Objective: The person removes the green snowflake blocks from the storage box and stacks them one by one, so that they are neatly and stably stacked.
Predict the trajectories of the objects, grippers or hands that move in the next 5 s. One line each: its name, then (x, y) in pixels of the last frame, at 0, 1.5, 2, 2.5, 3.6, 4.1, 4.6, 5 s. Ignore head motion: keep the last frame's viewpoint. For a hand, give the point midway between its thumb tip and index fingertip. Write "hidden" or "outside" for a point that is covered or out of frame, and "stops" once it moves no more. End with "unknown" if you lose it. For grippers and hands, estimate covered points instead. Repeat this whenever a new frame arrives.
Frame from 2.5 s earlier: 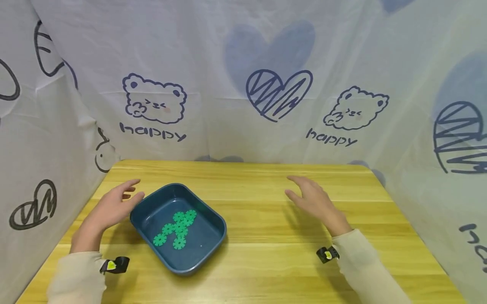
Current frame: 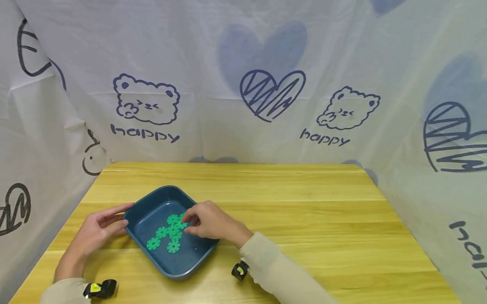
green snowflake block: (174, 247) (173, 246) (173, 246) (174, 248) (183, 241) (206, 224) (237, 217) (255, 219)
right hand: (186, 224) (173, 241) (172, 242) (174, 244) (185, 236) (206, 220) (235, 215) (252, 217)

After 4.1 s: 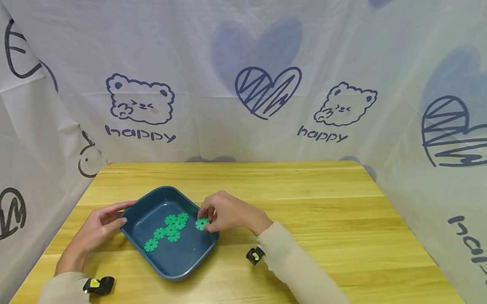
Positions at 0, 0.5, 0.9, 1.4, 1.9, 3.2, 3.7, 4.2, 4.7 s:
green snowflake block: (202, 224) (234, 216) (252, 218) (263, 221) stops
right hand: (203, 220) (233, 214) (250, 216) (260, 219) (261, 220) (255, 212) (229, 207) (206, 210) (188, 219)

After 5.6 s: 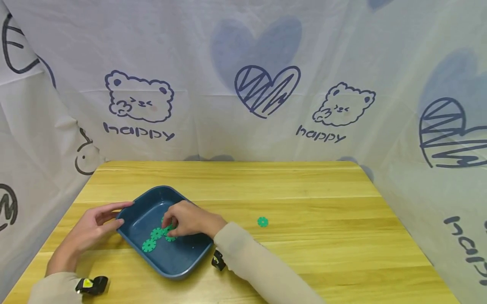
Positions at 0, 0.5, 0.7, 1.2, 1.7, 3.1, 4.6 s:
green snowflake block: (167, 231) (166, 232) (166, 232) (162, 238) (164, 239) (207, 217) (262, 219)
right hand: (168, 229) (170, 228) (169, 228) (167, 231) (167, 235) (208, 216) (259, 217)

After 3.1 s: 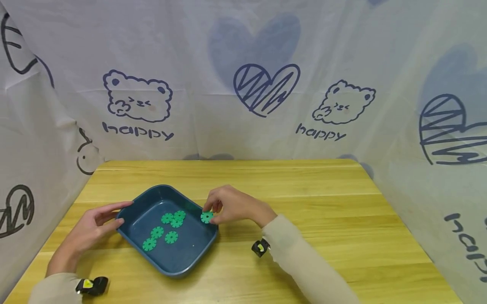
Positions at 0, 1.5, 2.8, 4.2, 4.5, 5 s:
green snowflake block: (207, 217) (262, 218) stops
right hand: (208, 216) (259, 216) (260, 218) (223, 211) (208, 217) (185, 230)

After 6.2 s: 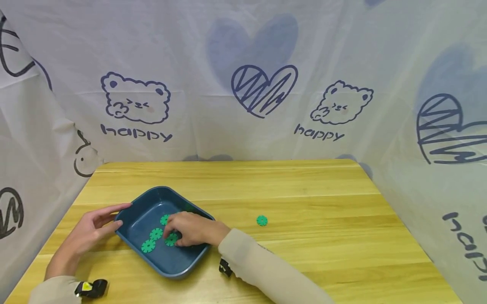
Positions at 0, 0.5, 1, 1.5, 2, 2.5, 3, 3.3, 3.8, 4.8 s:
green snowflake block: (172, 240) (174, 244) (177, 245) (177, 241) (198, 226) (233, 218) (252, 219) (258, 219) (264, 232) (263, 232)
right hand: (172, 237) (174, 241) (177, 241) (177, 237) (198, 224) (230, 216) (248, 217) (254, 218) (259, 221) (260, 231)

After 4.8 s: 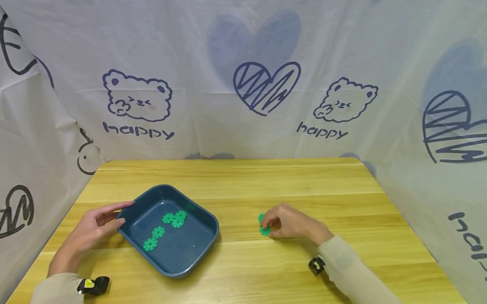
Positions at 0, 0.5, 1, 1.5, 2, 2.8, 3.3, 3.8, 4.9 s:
green snowflake block: (266, 231) (268, 232) (272, 232) (274, 234) (274, 236) (266, 218) stops
right hand: (263, 230) (262, 231) (266, 232) (271, 232) (272, 232) (265, 217) (263, 215) stops

